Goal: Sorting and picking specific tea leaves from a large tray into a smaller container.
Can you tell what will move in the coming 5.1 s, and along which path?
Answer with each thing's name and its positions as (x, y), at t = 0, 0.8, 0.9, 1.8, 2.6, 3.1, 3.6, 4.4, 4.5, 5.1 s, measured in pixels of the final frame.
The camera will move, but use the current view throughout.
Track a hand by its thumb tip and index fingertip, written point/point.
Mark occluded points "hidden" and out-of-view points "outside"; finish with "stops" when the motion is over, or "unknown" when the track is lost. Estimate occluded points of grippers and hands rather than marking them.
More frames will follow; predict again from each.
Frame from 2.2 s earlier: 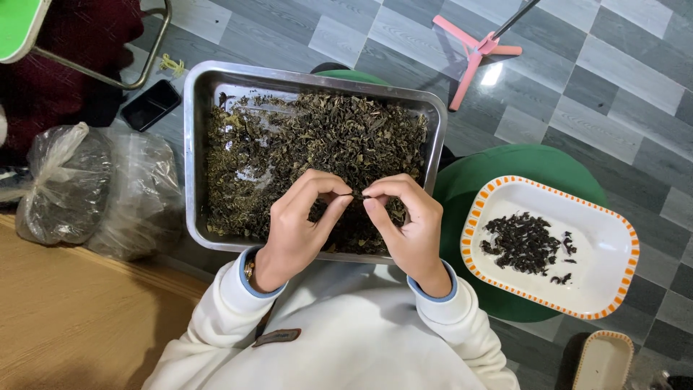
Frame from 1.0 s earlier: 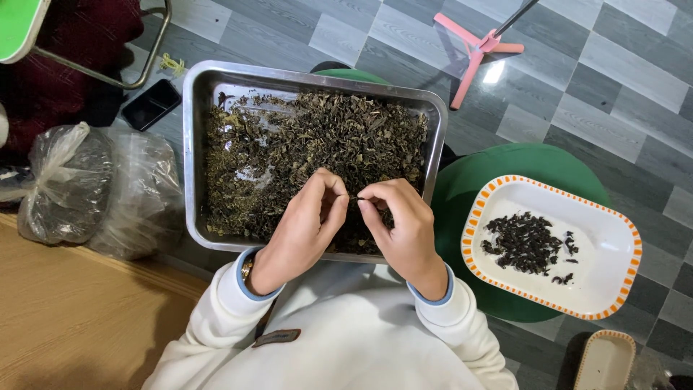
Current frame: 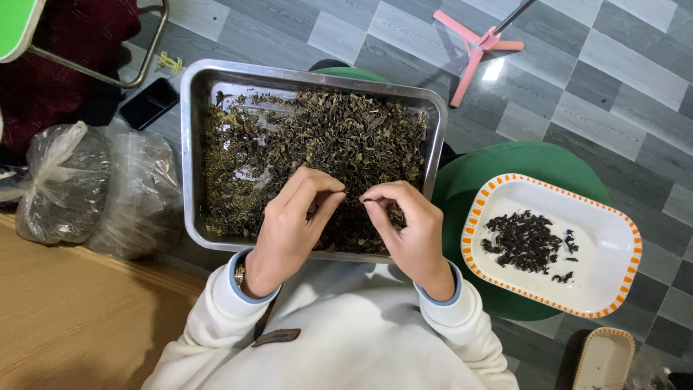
thin dark tea leaf: (364, 200) (375, 221) (365, 225) hidden hidden hidden hidden hidden hidden hidden
left hand: (340, 190)/(341, 186) (374, 220)/(377, 216) (363, 228)/(363, 222) (115, 312)/(96, 311) (239, 218)/(234, 212) (188, 184)/(166, 159) (199, 160)/(185, 142) (181, 155)/(176, 151) (184, 159)/(175, 152) (298, 262)/(298, 268)
right hand: (369, 199)/(365, 198) (376, 224)/(376, 220) (362, 231)/(364, 225) (112, 317)/(97, 314) (447, 266)/(455, 258) (564, 277)/(567, 272) (487, 261)/(488, 256) (464, 262)/(466, 258) (457, 262)/(459, 256) (306, 258)/(312, 251)

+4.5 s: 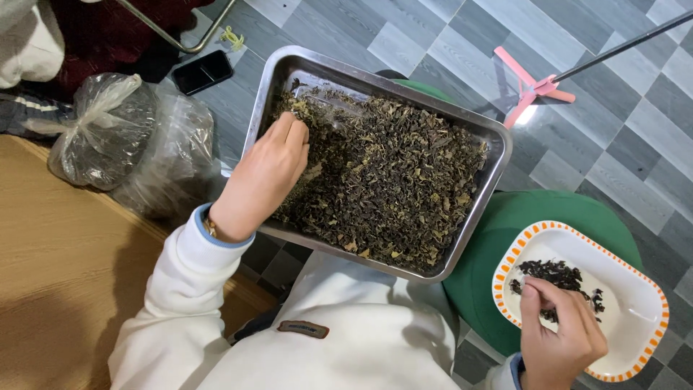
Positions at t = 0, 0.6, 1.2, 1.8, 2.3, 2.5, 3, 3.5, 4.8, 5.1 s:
long dark twisted tea leaf: hidden hidden hidden hidden hidden hidden hidden hidden (373, 135) (393, 141)
left hand: (303, 146)/(302, 139) (417, 260)/(411, 265) (420, 261)/(403, 263) (379, 157)/(377, 145) (375, 160)/(375, 155) (377, 182)/(378, 178) (401, 260)/(400, 256) (355, 153)/(356, 143) (368, 141)/(379, 134) (373, 143)/(394, 130)
right hand: (529, 287)/(532, 282) (415, 258)/(416, 252) (413, 260)/(409, 261) (582, 313)/(592, 307) (530, 289)/(541, 284) (498, 276)/(506, 270) (407, 262)/(416, 251) (511, 280)/(524, 277) (535, 292)/(549, 285) (519, 282)/(531, 276)

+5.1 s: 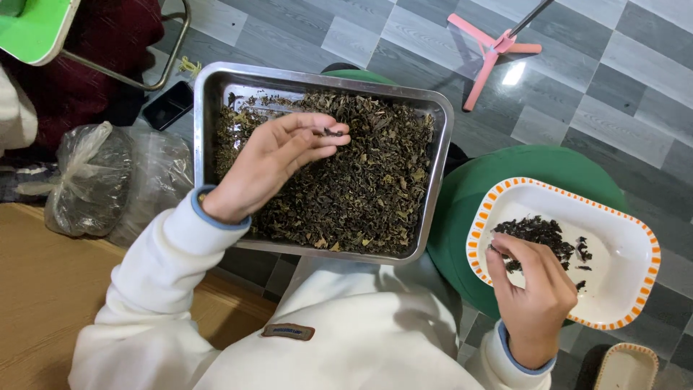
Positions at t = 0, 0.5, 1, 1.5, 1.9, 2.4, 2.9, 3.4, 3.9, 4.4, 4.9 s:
long dark twisted tea leaf: (332, 132) (378, 186) (380, 191) (376, 193) (375, 195) (381, 200) (385, 212) (390, 218) (383, 219) hidden hidden
left hand: (311, 138)/(331, 121) (363, 199)/(378, 171) (371, 196)/(379, 172) (367, 193)/(376, 173) (370, 196)/(378, 172) (372, 201)/(383, 176) (379, 207)/(388, 191) (378, 219)/(390, 197) (371, 221)/(383, 193) (293, 132)/(287, 130) (326, 128)/(318, 122)
right hand: (492, 247)/(500, 239) (398, 210)/(402, 197) (389, 187)/(388, 184) (388, 182)/(380, 190) (379, 185)/(374, 185) (386, 193)/(383, 190) (390, 202)/(386, 204) (393, 213)/(396, 213) (388, 214)/(384, 212) (505, 244)/(518, 236) (550, 262)/(565, 251)

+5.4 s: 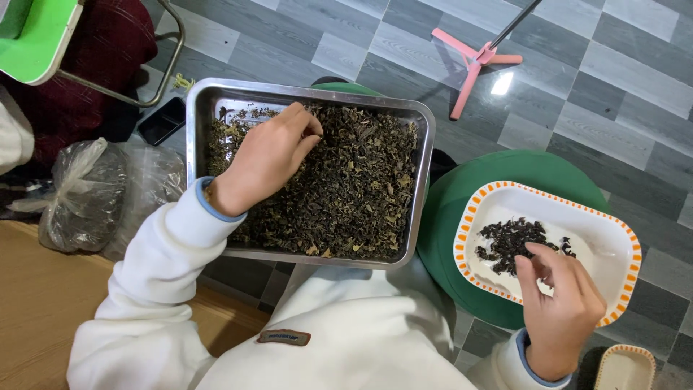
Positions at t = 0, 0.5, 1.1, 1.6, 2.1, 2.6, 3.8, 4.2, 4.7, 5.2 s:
small dark tea leaf: hidden (324, 165) (363, 205) (366, 201) (360, 195) (362, 194) hidden hidden hidden hidden
left hand: (313, 140)/(313, 133) (318, 169)/(321, 163) (360, 200)/(364, 192) (357, 199)/(365, 189) (354, 193)/(358, 184) (352, 188)/(357, 183) (322, 158)/(318, 144) (350, 146)/(353, 135) (347, 172)/(363, 164) (398, 247)/(398, 246)
right hand: (521, 259)/(535, 250) (426, 245)/(435, 231) (370, 207)/(364, 204) (371, 201)/(365, 201) (368, 198)/(361, 190) (369, 197)/(368, 189) (555, 275)/(567, 270) (531, 269)/(541, 265) (497, 260)/(506, 256) (394, 244)/(395, 229)

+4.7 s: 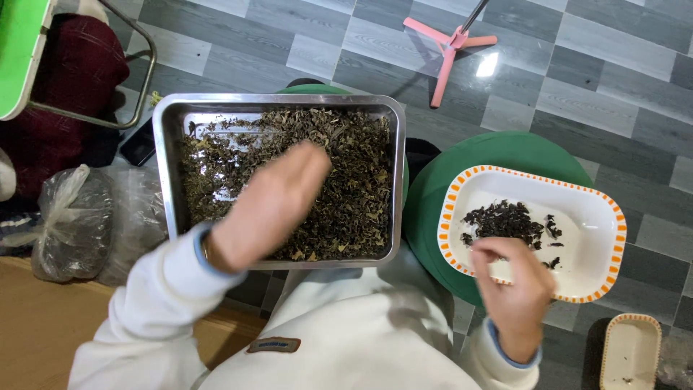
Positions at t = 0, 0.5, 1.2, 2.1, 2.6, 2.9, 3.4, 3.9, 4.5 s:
handful of dried tea leaves: hidden hidden hidden (316, 186) (312, 179) (308, 175) (304, 175) (305, 177) (312, 181)
left hand: (311, 175)/(324, 166) (363, 245)/(365, 244) (337, 224)/(332, 186) (307, 211)/(280, 170) (313, 202)/(293, 153) (306, 200)/(294, 149) (307, 194)/(293, 149) (305, 197)/(292, 151) (311, 203)/(302, 158)
right hand: (472, 247)/(480, 242) (365, 241)/(362, 227) (461, 243)/(466, 236) (336, 208)/(349, 164) (328, 203)/(325, 161) (322, 192)/(319, 164) (320, 191)/(317, 164) (328, 184)/(314, 164) (331, 176)/(322, 166)

